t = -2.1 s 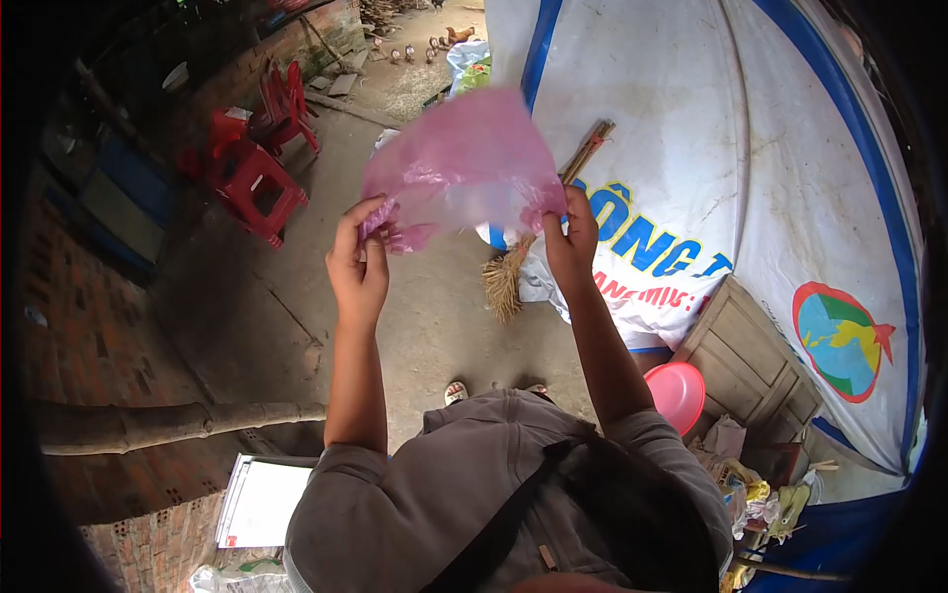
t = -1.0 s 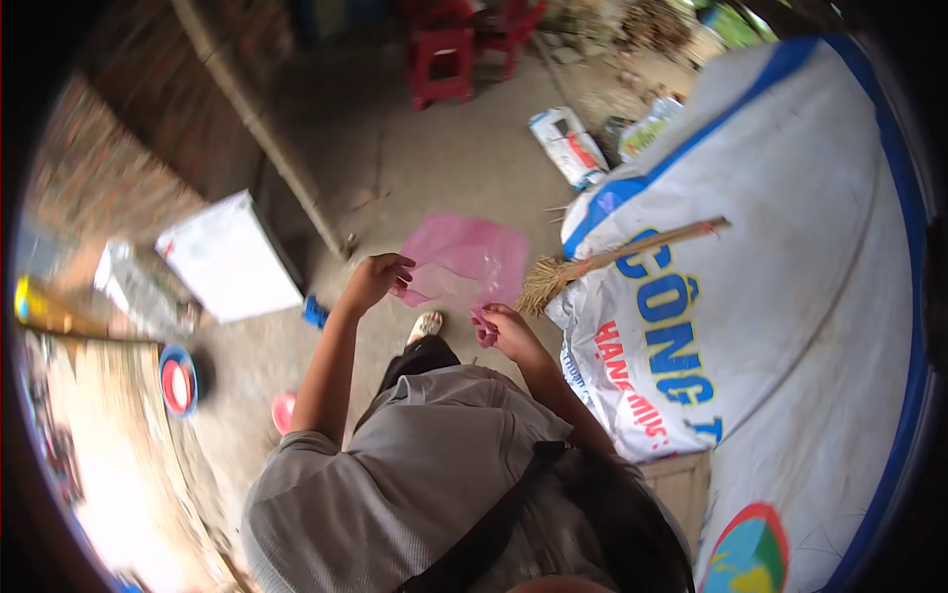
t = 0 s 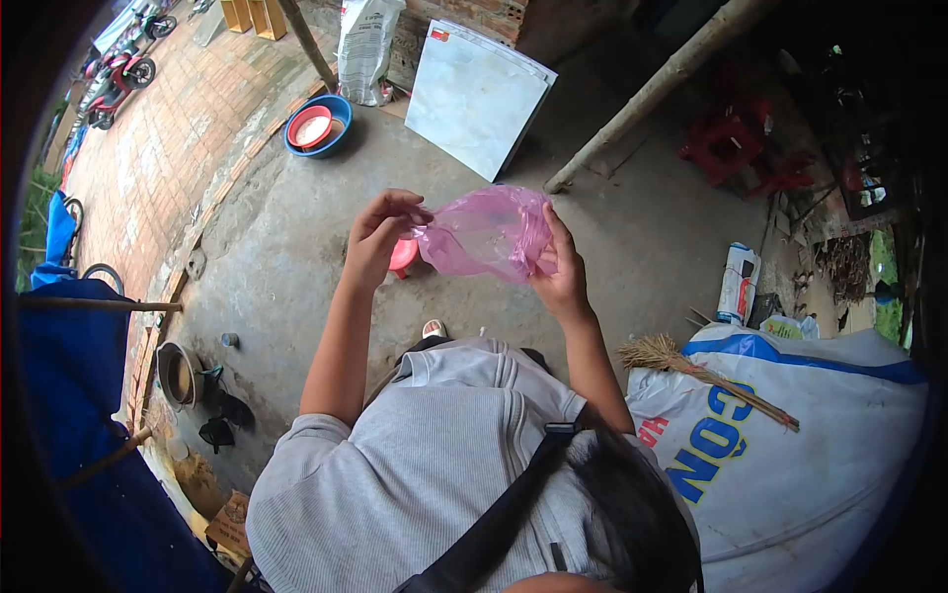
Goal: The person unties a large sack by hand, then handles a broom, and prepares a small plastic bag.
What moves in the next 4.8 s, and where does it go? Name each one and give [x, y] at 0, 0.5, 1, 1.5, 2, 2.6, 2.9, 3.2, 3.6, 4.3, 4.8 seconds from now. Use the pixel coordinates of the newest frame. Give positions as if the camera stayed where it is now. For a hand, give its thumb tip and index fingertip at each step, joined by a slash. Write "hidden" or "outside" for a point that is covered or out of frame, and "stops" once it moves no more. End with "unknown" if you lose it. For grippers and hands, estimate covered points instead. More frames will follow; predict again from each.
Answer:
pink plastic bag: [483, 233] [408, 165] [397, 83] [372, 86] [322, 78] [419, 73] [466, 41] [443, 22] [389, 41] [439, 77] [392, 65]
left hand: [405, 220]/[420, 199] [345, 161]/[351, 143] [351, 106]/[348, 95] [338, 75]/[337, 63] [353, 69]/[366, 53] [359, 49]/[368, 48] [344, 29]/[349, 29] outside outside outside [365, 58]/[376, 38]
right hand: [522, 259]/[551, 205] [464, 183]/[470, 131] [442, 68]/[428, 46] [419, 73]/[414, 55] [357, 87]/[367, 74] [459, 46]/[462, 36] [486, 29]/[491, 19] [446, 29]/[454, 19] [423, 32]/[431, 25] [451, 82]/[460, 75] [389, 63]/[393, 58]

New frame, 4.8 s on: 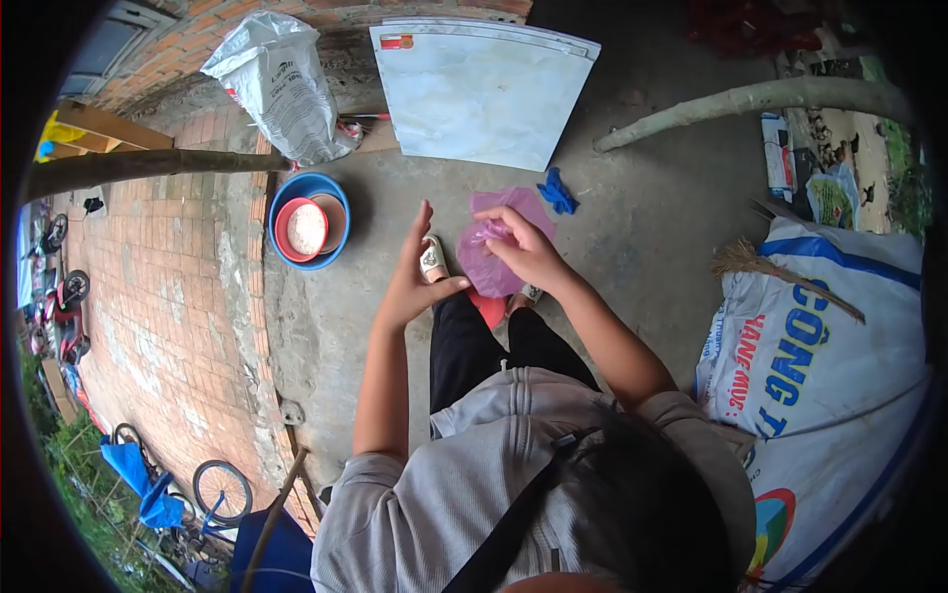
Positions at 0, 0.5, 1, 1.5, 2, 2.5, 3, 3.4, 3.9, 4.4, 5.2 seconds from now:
pink plastic bag: [501, 242] [362, 207] [613, 254] [753, 370] [758, 394] [741, 431] [720, 442] [745, 402] [713, 388] [714, 379] [723, 388]
left hand: [465, 273]/[432, 206] [266, 155]/[274, 136] [643, 226]/[635, 228] [802, 393]/[823, 360] [807, 319]/[803, 315] [774, 430]/[780, 429] [770, 427]/[783, 430] [792, 349]/[794, 346] [801, 353]/[806, 322] [756, 316]/[726, 308] [777, 318]/[779, 315]
right hand: [491, 240]/[484, 219] [522, 106]/[521, 89] [760, 200]/[774, 163] [797, 361]/[814, 325] [809, 381]/[822, 374] [776, 398]/[802, 396] [767, 391]/[802, 358] [777, 358]/[805, 354] [771, 314]/[772, 307] [779, 325]/[783, 306] [787, 360]/[783, 355]

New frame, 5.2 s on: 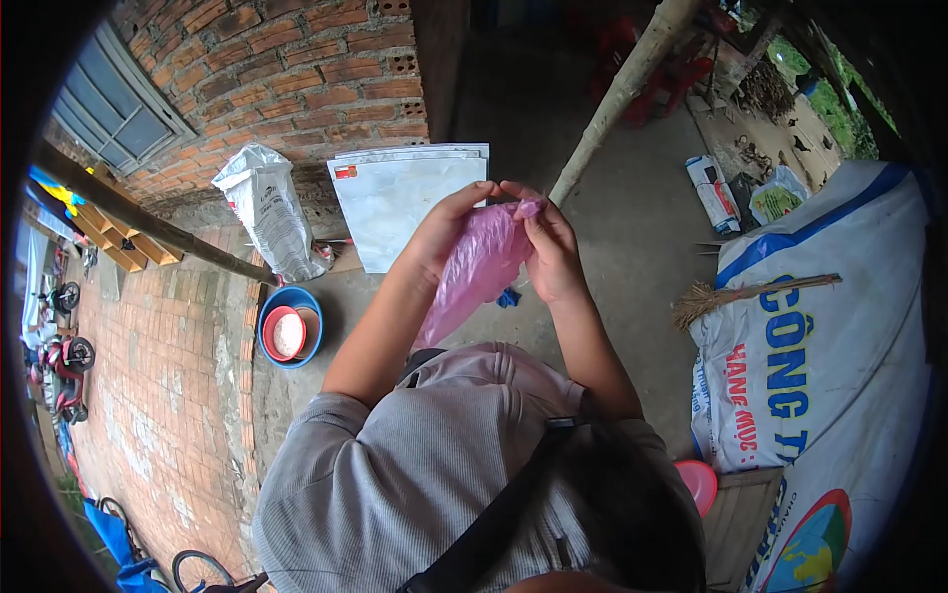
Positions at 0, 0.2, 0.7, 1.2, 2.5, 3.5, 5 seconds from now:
pink plastic bag: [477, 264] [439, 270] [326, 269] [255, 246] [474, 207] [586, 314] [586, 314]
left hand: [484, 188]/[496, 190] [368, 171]/[372, 185] [286, 254]/[272, 212] [236, 251]/[235, 237] [466, 232]/[473, 213] [379, 271]/[364, 210] [291, 270]/[265, 246]
right hand: [525, 214]/[520, 214] [529, 216]/[524, 220] [379, 187]/[369, 188] [269, 234]/[280, 157] [481, 209]/[476, 210] [388, 283]/[384, 225] unknown

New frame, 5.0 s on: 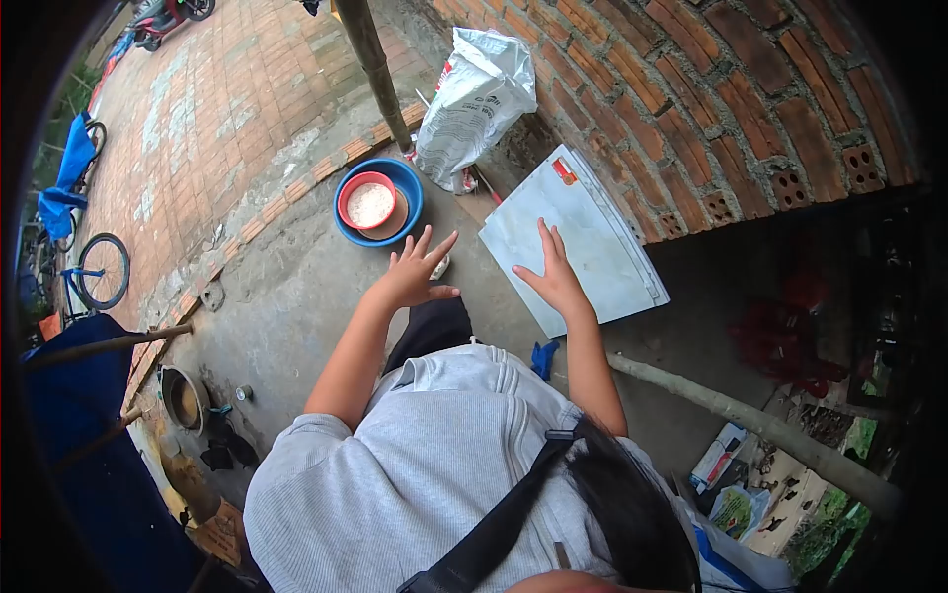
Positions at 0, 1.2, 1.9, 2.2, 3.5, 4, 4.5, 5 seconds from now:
left hand: [458, 295]/[456, 232] [500, 274]/[512, 217] [470, 329]/[488, 300] [488, 327]/[507, 305] [476, 325]/[500, 324] [502, 320]/[525, 317] [496, 312]/[519, 310] [504, 324]/[524, 322]

